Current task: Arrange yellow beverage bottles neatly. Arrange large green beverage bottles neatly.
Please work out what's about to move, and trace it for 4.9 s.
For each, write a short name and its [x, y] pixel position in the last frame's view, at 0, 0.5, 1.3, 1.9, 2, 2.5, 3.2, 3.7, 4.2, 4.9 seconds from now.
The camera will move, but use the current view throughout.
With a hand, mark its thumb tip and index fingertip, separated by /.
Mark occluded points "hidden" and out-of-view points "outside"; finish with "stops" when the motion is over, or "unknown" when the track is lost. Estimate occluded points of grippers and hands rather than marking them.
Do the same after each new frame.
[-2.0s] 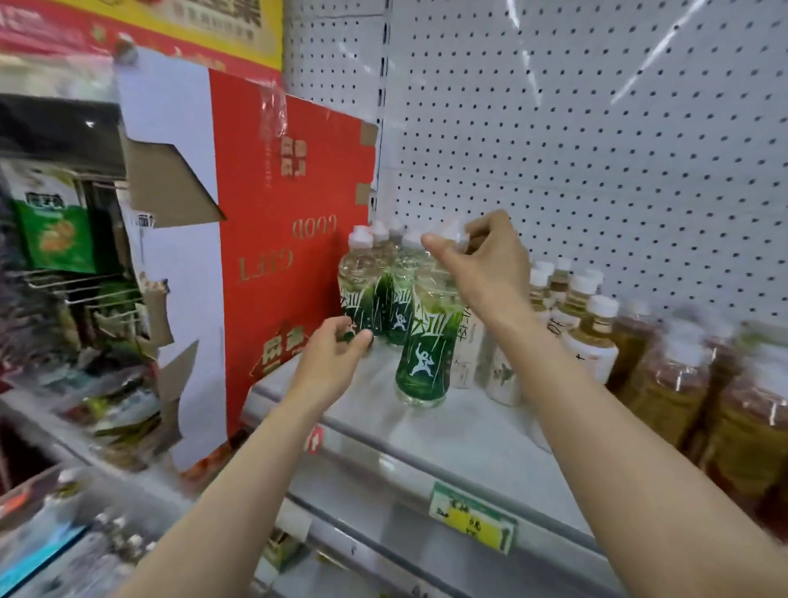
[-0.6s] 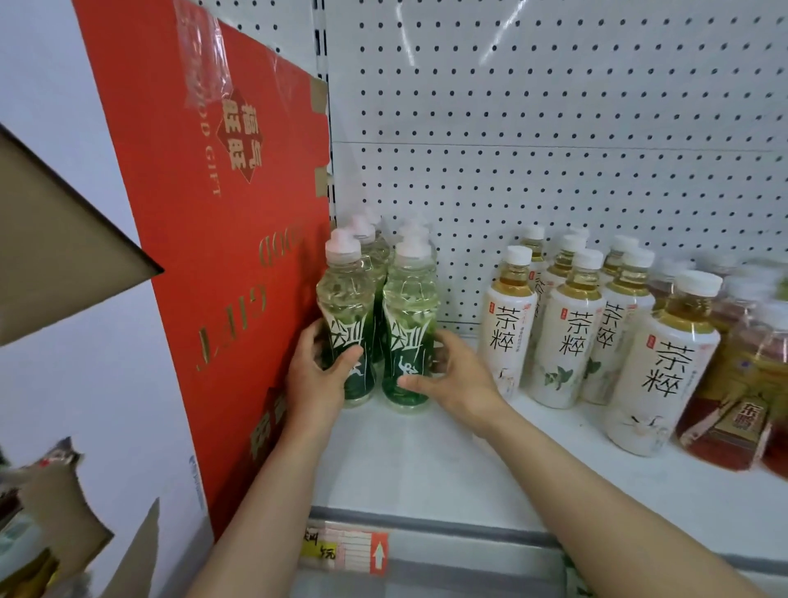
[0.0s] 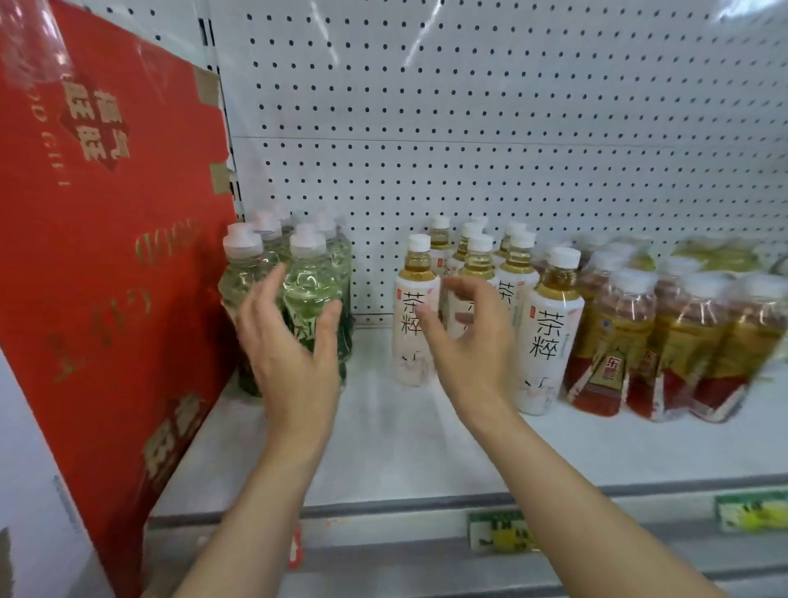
white-label tea bottle: [416, 311] [390, 315] [331, 347] [341, 342] stops
white-label tea bottle: [547, 333] [552, 334] [438, 322] [457, 300] stops
white-label tea bottle: [474, 284] [474, 284] [474, 284] [510, 323] [529, 331] [559, 333] [572, 330] [594, 333] [597, 328] [615, 322]
white-label tea bottle: [516, 284] [516, 284] [516, 284] [516, 284] [516, 284] [516, 284] [516, 284] [500, 303] [468, 311] [481, 312]
white-label tea bottle: [465, 253] [465, 253] [465, 253] [465, 253] [465, 253] [469, 289] [474, 249] stops
white-label tea bottle: [510, 247] [510, 247] [510, 247] [510, 247] [510, 247] [510, 247] [510, 247] [510, 247] [510, 247] [522, 283]
left hand: [331, 304]/[279, 270] [438, 300]/[404, 272] [374, 331]/[323, 291] [494, 257]/[471, 239] [485, 234]/[457, 232] [466, 245]/[445, 239] [489, 237]/[456, 208] [502, 248]/[488, 240] [477, 248]/[440, 240] [523, 235]/[518, 220]
right hand: [419, 304]/[448, 278] [524, 332]/[569, 283] [410, 319]/[433, 269] [489, 318]/[519, 279] [512, 320]/[546, 282] [533, 322]/[564, 282] [536, 341]/[582, 286] [549, 344]/[597, 292] [546, 343]/[592, 291] [545, 350]/[597, 288]

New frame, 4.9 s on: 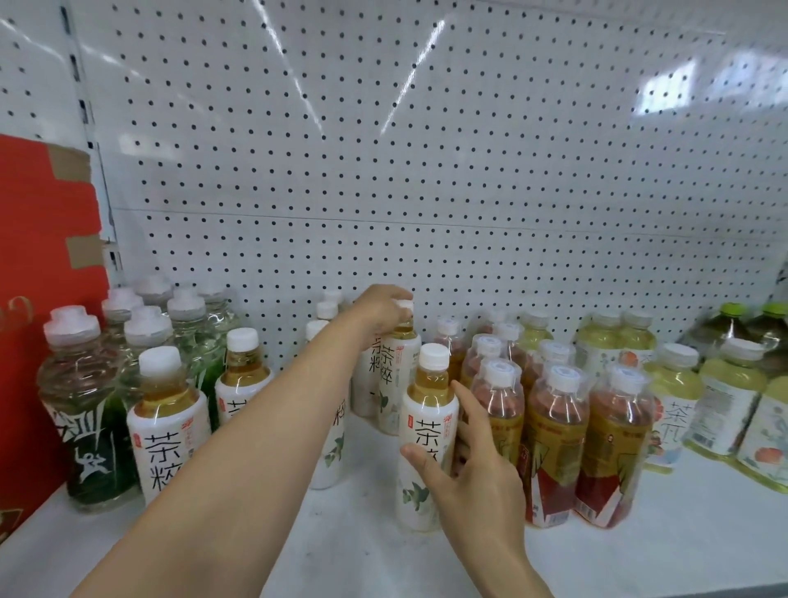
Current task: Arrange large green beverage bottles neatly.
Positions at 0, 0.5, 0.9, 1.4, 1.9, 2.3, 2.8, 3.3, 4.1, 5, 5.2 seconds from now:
white-label tea bottle: [170, 444] [170, 444] [170, 444] [170, 444] [170, 444] [170, 444] [174, 449] [257, 435] [326, 426] [343, 433] [343, 433]
white-label tea bottle: [244, 388] [244, 388] [244, 388] [244, 388] [244, 388] [244, 388] [222, 425] [332, 453] [372, 437] [401, 432] [401, 432]
white-label tea bottle: [427, 438] [426, 436] [425, 434] [425, 433] [383, 409] [378, 396] [379, 358] stops
white-label tea bottle: [327, 413] [327, 413] [327, 413] [326, 405] [330, 400] [328, 373] stops
white-label tea bottle: [398, 367] [373, 374] [342, 366] [342, 366] [342, 366] [342, 366] [342, 366] [342, 366] [342, 366] hidden hidden
red and gold drink bottle: [499, 413] [499, 413] [499, 413] [499, 413] [499, 413] [499, 413] [499, 413] [499, 413] [499, 413] [472, 432] [468, 446]
red and gold drink bottle: [614, 448] [614, 448] [614, 448] [614, 448] [614, 448] [614, 448] [614, 448] [614, 448] [614, 448] [666, 464] [708, 470]
left hand: [411, 314]/[411, 297] [392, 317]/[377, 299] [379, 287]/[353, 245] [351, 380]/[322, 337] [346, 379]/[328, 329] [249, 411]/[207, 366] [193, 483]/[158, 428] [264, 470]/[239, 422] [335, 463]/[313, 412] [527, 440]/[471, 393] [517, 453]/[472, 407]
right hand: [401, 451]/[457, 381] [400, 452]/[454, 382] [400, 448]/[455, 382] [405, 445]/[457, 382] [361, 414]/[405, 360] [354, 401]/[406, 351] [227, 441]/[255, 392] [334, 470]/[367, 420] [375, 458]/[398, 402] [596, 439]/[633, 377] [629, 442]/[651, 396]

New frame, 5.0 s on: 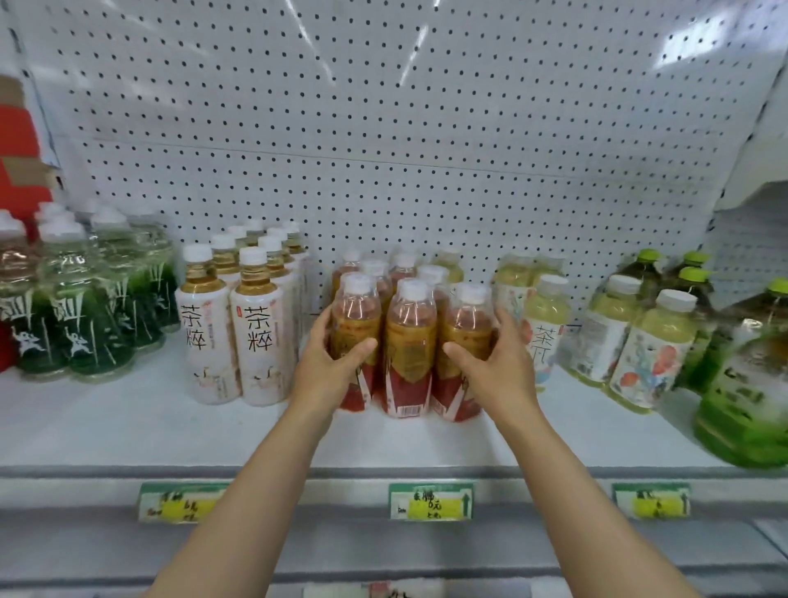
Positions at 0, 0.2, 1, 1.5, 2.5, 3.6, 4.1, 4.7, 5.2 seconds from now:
red and gold drink bottle: [355, 343] [343, 351] [295, 360] [188, 378] stops
red and gold drink bottle: [410, 349] [410, 349] [414, 349] [465, 362] [487, 347] [516, 318] stops
red and gold drink bottle: [465, 354] [489, 356] [542, 324] stops
red and gold drink bottle: [376, 290] [376, 290] [376, 290] [372, 313] [367, 336] [286, 362] [296, 351] stops
red and gold drink bottle: [433, 293] [433, 293] [433, 293] [433, 293] [433, 293] [426, 329] [447, 370] [455, 371] [486, 378]
red and gold drink bottle: [404, 271] [404, 271] [404, 271] [404, 271] [404, 271] [404, 271] [404, 271] [416, 315] [423, 337]
left hand: [377, 340]/[342, 303] [363, 349]/[330, 310] [323, 353]/[271, 316] [405, 307]/[357, 275] [389, 331]/[352, 297] [301, 359]/[262, 320] [394, 291]/[365, 265] [429, 309]/[410, 285] [429, 336]/[421, 303]
right hand: [441, 345]/[490, 297] [467, 347]/[503, 314] [401, 346]/[441, 297] [442, 367]/[479, 326] [463, 356]/[501, 320] [405, 324]/[449, 300] [425, 366]/[467, 328] [432, 372]/[473, 330] [459, 379]/[507, 339]

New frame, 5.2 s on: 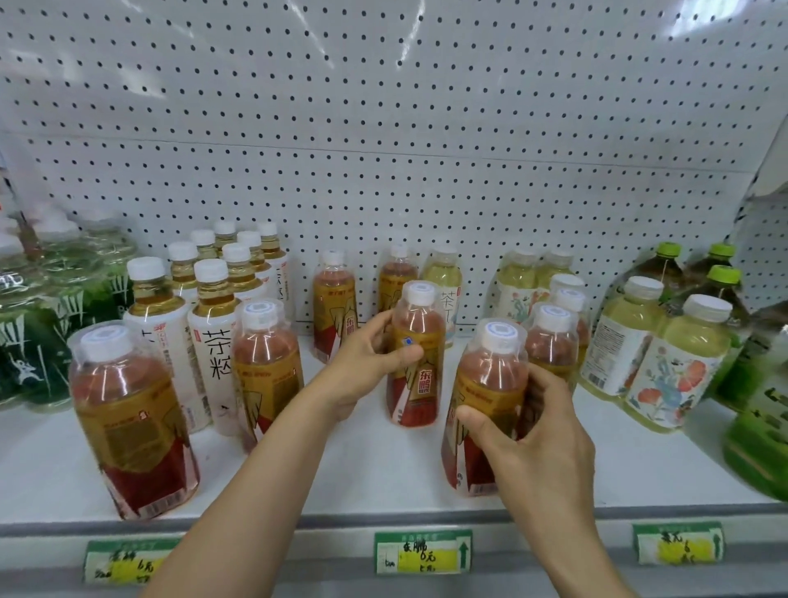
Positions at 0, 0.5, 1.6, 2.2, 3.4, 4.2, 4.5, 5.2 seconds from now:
red and gold drink bottle: [134, 422] [134, 422] [134, 422] [134, 422] [134, 422] [148, 423] [305, 374] [345, 335]
red and gold drink bottle: [267, 374] [267, 374] [267, 374] [267, 374] [281, 375] [389, 341] [399, 316] [398, 315]
red and gold drink bottle: [486, 407] [497, 387] [492, 381] stops
red and gold drink bottle: [415, 354] [401, 391] [404, 382] [406, 381] [345, 314] [346, 273] stops
red and gold drink bottle: [334, 306] [334, 306] [352, 295] [352, 292] hidden hidden hidden hidden
left hand: [421, 354]/[412, 314] [405, 388]/[394, 350] [347, 303]/[331, 294] [349, 299]/[354, 279] [287, 398]/[238, 342] [182, 431]/[117, 387] [326, 391]/[279, 334] [358, 342]/[327, 309]
right hand: [454, 413]/[510, 364] [449, 403]/[528, 343] [391, 421]/[430, 359] [399, 415]/[428, 362] [344, 324]/[375, 308] [370, 357]/[399, 329] [387, 329]/[416, 301] [396, 316]/[416, 293]

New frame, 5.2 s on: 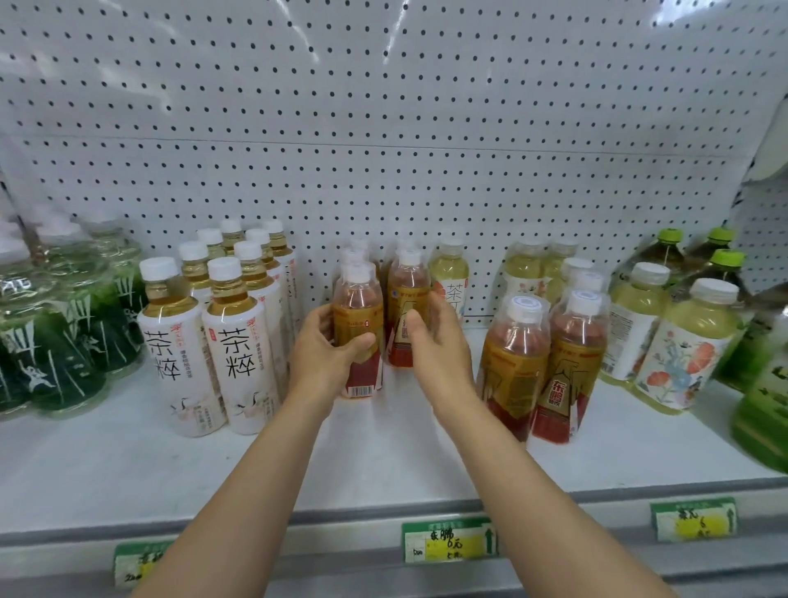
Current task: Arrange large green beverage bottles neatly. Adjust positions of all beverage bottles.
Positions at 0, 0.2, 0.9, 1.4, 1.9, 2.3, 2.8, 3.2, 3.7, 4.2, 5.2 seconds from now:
red and gold drink bottle: [358, 330] [358, 331] [370, 305] stops
red and gold drink bottle: [570, 367] [570, 367] [569, 367] [470, 354] [507, 356] [548, 372] [565, 374] [562, 373] [564, 376] [625, 385] [432, 333]
red and gold drink bottle: [585, 287] [585, 287] [585, 287] [585, 287] [585, 287] [585, 287] [585, 287] [585, 287] [585, 287] [577, 336] [429, 407]
red and gold drink bottle: [408, 308] [422, 289] stops
red and gold drink bottle: [513, 367] [513, 367] [511, 379] [367, 361] [360, 362] [363, 347] stops
pale yellow tea bottle: [449, 281] [449, 281] [449, 281] [449, 281] [449, 281] [449, 281] [482, 290] [502, 299] [526, 298] [523, 307] [523, 307]
left hand: [372, 336]/[339, 304] [375, 336]/[339, 303] [521, 382]/[489, 336] [368, 361]/[346, 320] [353, 357]/[314, 306] [493, 251]/[455, 227] [496, 251]/[474, 243] [519, 260]/[500, 250] [544, 264]/[522, 250] [605, 301]/[578, 282] [437, 355]/[411, 324]
right hand: [411, 309]/[428, 286] [454, 322]/[467, 293] [549, 370]/[598, 345] [458, 363]/[493, 332] [491, 365]/[522, 330] [534, 388]/[561, 348] [554, 394]/[572, 351] [546, 397]/[573, 353] [548, 396]/[576, 354] [608, 391]/[639, 363] [416, 350]/[439, 319]

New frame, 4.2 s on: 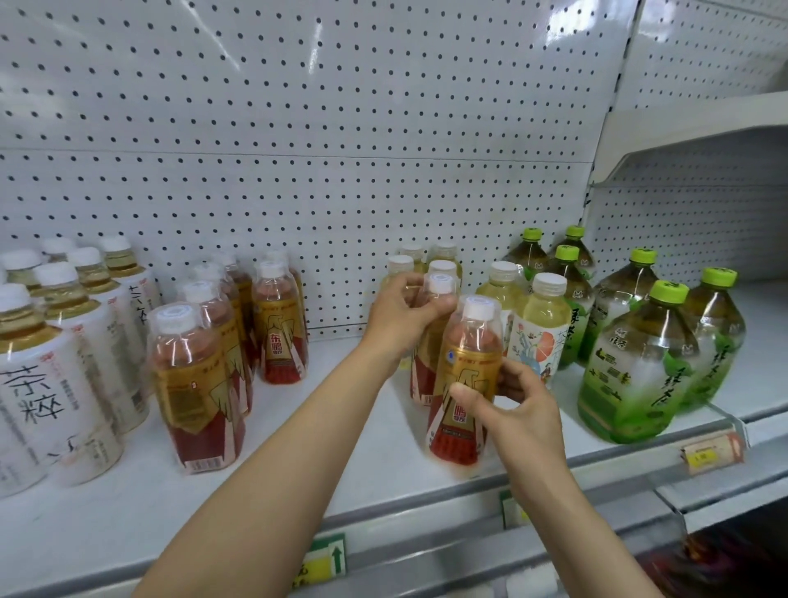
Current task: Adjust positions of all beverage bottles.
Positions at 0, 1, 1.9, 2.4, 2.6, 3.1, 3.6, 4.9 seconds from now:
red and gold drink bottle: [465, 381] [291, 348] [277, 310] stops
red and gold drink bottle: [433, 337] [252, 423] [259, 418] [287, 392] [277, 382] [271, 379] stops
pale yellow tea bottle: [399, 284] [399, 284] [399, 284] [399, 284] [399, 284] [399, 284] [399, 284] [431, 307]
pale yellow tea bottle: [442, 271] [442, 271] [442, 271] [442, 271] [442, 271] [442, 271] [442, 271] [494, 358]
left hand: [454, 300]/[434, 284] [242, 375]/[227, 342] [232, 361]/[234, 336] [207, 405]/[156, 346] [202, 402]/[164, 349] [213, 399]/[170, 350] [395, 311]/[364, 272] [424, 297]/[407, 282]
right hand: [451, 389]/[482, 358] [272, 367]/[304, 331] [254, 442]/[277, 382] [277, 424]/[300, 367] [271, 411]/[293, 359] [265, 406]/[288, 356] [426, 319]/[459, 305] [491, 387]/[502, 350]

